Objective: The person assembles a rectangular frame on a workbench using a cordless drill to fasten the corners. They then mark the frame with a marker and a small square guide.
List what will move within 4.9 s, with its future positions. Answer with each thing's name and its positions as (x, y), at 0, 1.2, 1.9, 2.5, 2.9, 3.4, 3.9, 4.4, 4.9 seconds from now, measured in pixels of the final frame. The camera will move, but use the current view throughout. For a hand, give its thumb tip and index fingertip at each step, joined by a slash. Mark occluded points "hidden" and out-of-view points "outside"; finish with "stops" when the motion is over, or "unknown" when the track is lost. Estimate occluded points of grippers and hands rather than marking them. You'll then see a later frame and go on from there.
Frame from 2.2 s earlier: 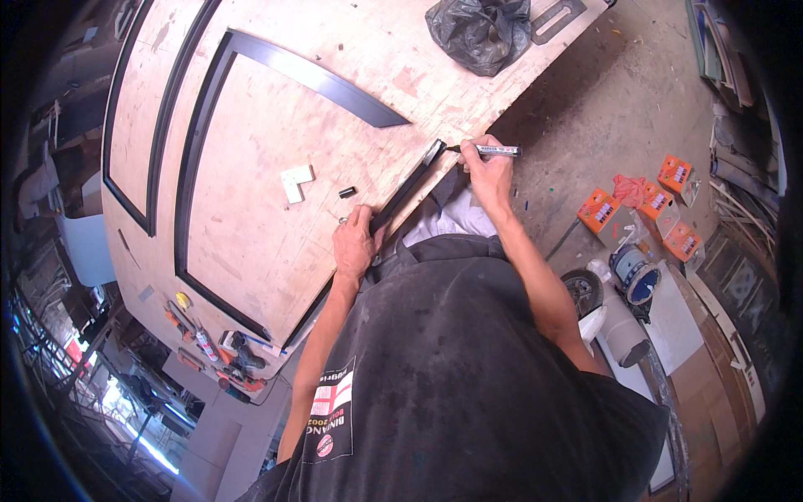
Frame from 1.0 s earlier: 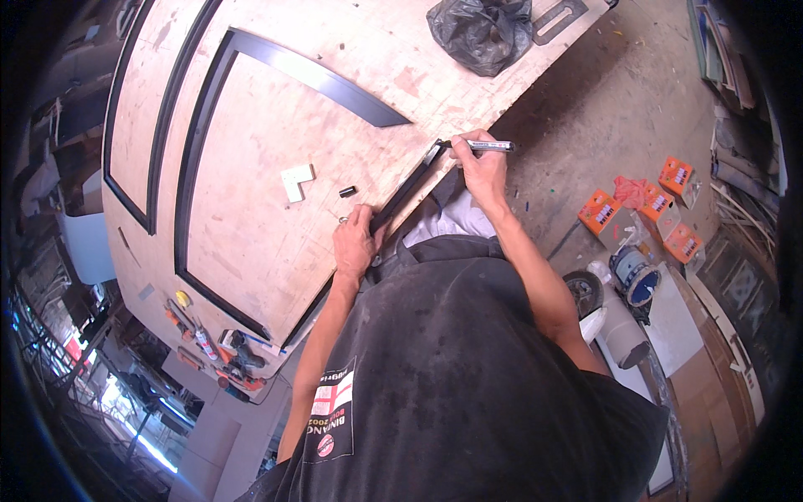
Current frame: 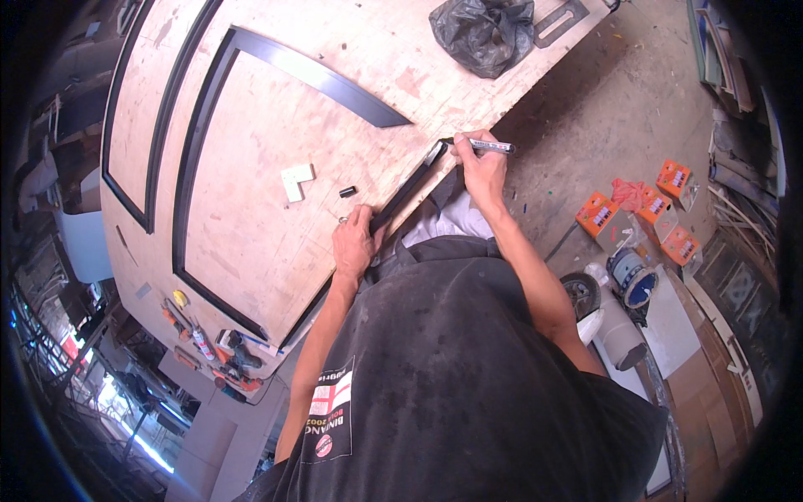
black and silver marker: (482, 144) (476, 155) (479, 158) (488, 149) (485, 148) (532, 112) (431, 34) (260, 311) (262, 329)
straight black frame bar with holes: (376, 222) (377, 222) (378, 221) (378, 222) (377, 223) (370, 246) (360, 243) (360, 243) (344, 238)
left hand: (384, 226)/(372, 215) (385, 226)/(372, 215) (384, 226)/(372, 214) (384, 226)/(372, 215) (384, 227)/(371, 215) (396, 223)/(381, 209) (351, 275)/(316, 277) (293, 329)/(311, 334) (288, 317)/(306, 315)
right hand: (457, 135)/(459, 142) (447, 149)/(449, 158) (449, 155)/(452, 163) (462, 139)/(464, 147) (461, 141)/(462, 148) (511, 100)/(510, 104) (400, 36)/(396, 37) (263, 319)/(264, 311) (273, 338)/(274, 329)

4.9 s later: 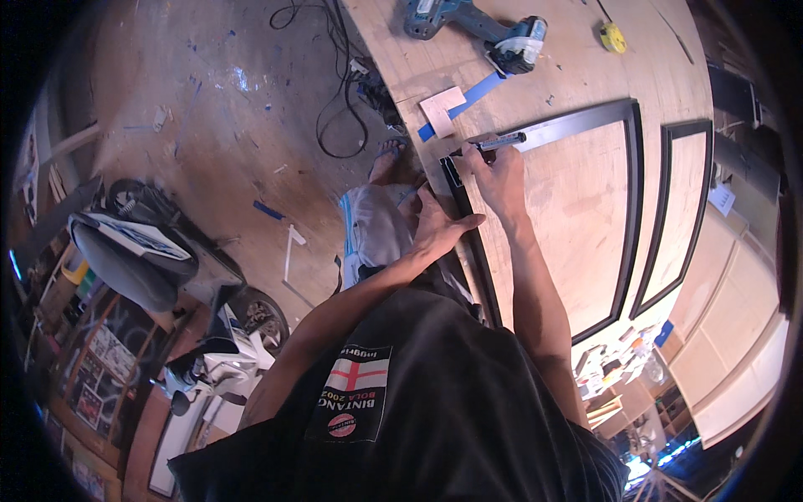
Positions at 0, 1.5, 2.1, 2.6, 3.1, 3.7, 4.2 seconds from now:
black and silver marker: (492, 144) (477, 131) (479, 129) (478, 127) (476, 129) (477, 128) (485, 138)

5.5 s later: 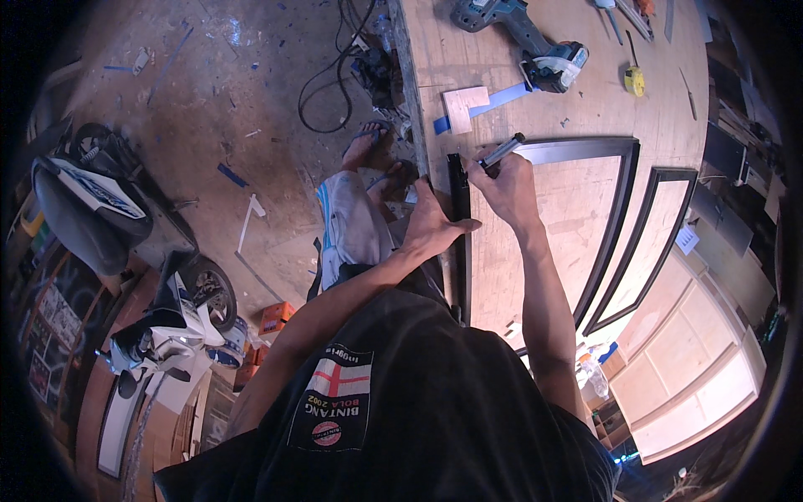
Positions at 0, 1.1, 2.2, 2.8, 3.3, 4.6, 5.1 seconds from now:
right hand: (471, 167)/(478, 165) (482, 169)/(484, 171) (481, 169)/(484, 170) (482, 163)/(483, 162) (479, 155)/(482, 160) (480, 159)/(482, 162) (475, 146)/(478, 148)

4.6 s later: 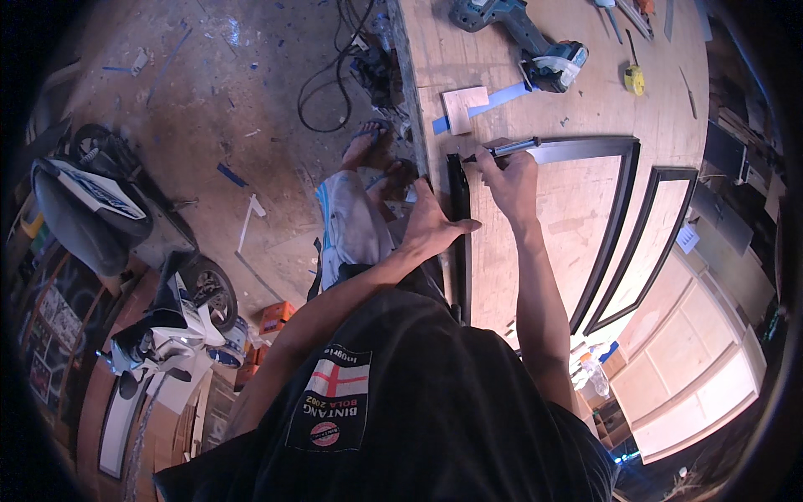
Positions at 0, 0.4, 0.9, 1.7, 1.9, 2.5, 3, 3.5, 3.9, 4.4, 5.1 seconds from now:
black and silver marker: (506, 149) (500, 141) (501, 142) (503, 145) (503, 146) (498, 139) (495, 138) (500, 138) (489, 138) (489, 138) (554, 174)
right hand: (479, 154)/(481, 158) (474, 141)/(477, 143) (474, 145)/(479, 149) (477, 150)/(481, 151) (476, 152)/(481, 154) (471, 141)/(474, 142) (468, 140)/(471, 139) (470, 137)/(471, 142) (463, 139)/(465, 143) (465, 140)/(466, 145) (532, 159)/(526, 158)

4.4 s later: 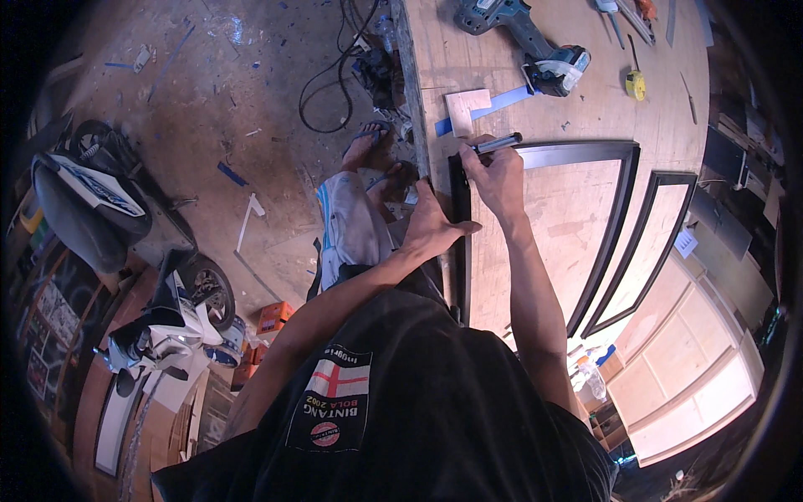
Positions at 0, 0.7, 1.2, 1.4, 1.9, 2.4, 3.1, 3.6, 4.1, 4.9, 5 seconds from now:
black and silver marker: (491, 146) (555, 182) (509, 183) (505, 181) (501, 182) (550, 265) (532, 260) (519, 294) (474, 405) (459, 378) (459, 378)
straight black frame bar with holes: (464, 271) (456, 272) (445, 267) (448, 268) (449, 269) (443, 255) (427, 267) (427, 267) (428, 271) (403, 276) (403, 276)
left hand: (479, 226)/(433, 182) (475, 225)/(432, 180) (465, 220)/(442, 180) (464, 218)/(445, 184) (467, 224)/(456, 184) (468, 217)/(428, 180) (346, 185)/(333, 139) (353, 166)/(338, 135) (447, 308)/(469, 308) (433, 295)/(453, 304) (434, 295)/(453, 303)
right hand: (467, 147)/(467, 152) (533, 166)/(527, 166) (489, 176)/(486, 181) (485, 176)/(484, 181) (484, 180)/(485, 182) (557, 258)/(537, 259) (532, 256)/(521, 249) (525, 293)/(515, 285) (482, 398)/(480, 389) (458, 374)/(454, 372) (458, 374)/(454, 372)

